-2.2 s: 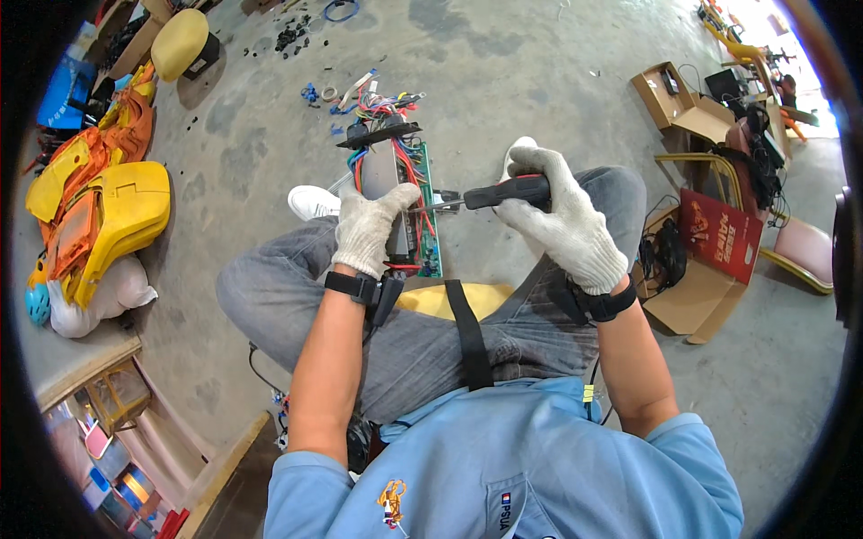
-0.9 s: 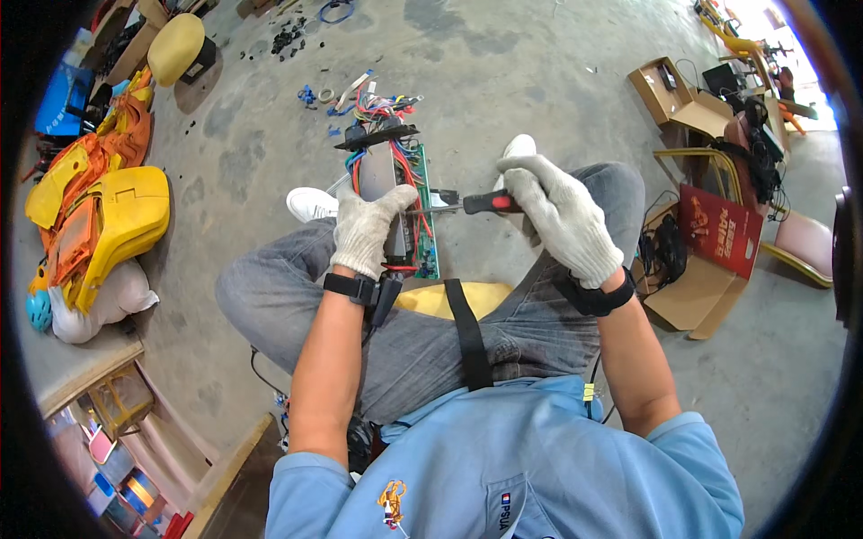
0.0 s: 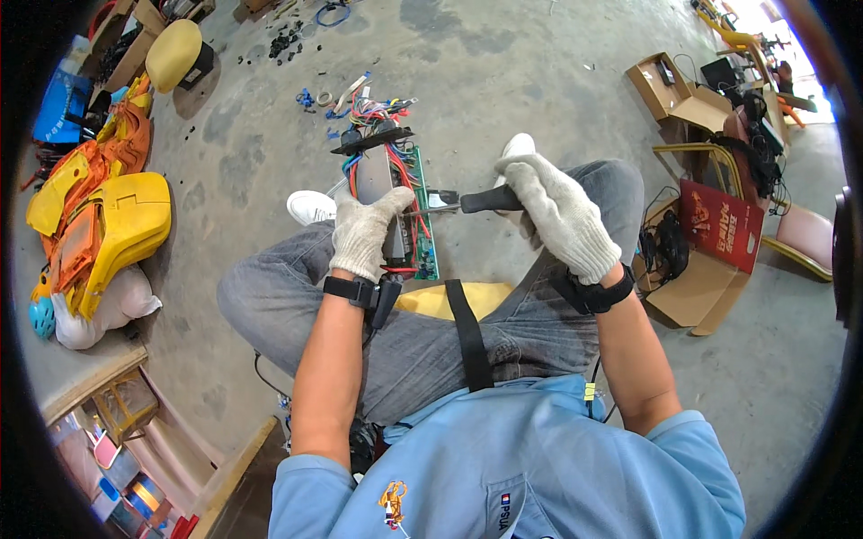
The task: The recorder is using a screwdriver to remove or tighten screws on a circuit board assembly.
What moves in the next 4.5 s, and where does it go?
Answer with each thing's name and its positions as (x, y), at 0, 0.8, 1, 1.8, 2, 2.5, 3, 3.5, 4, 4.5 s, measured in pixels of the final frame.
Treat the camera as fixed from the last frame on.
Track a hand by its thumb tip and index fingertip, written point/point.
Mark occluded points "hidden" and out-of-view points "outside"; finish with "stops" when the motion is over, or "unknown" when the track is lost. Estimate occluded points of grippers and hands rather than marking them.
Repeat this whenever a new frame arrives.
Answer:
right hand: (509, 196)/(505, 185) (516, 188)/(514, 171) (515, 186)/(515, 179) (520, 191)/(514, 181) (523, 187)/(514, 182) (523, 188)/(515, 179) (520, 207)/(514, 182) (516, 194)/(512, 169) (521, 195)/(514, 178) (516, 200)/(511, 177)

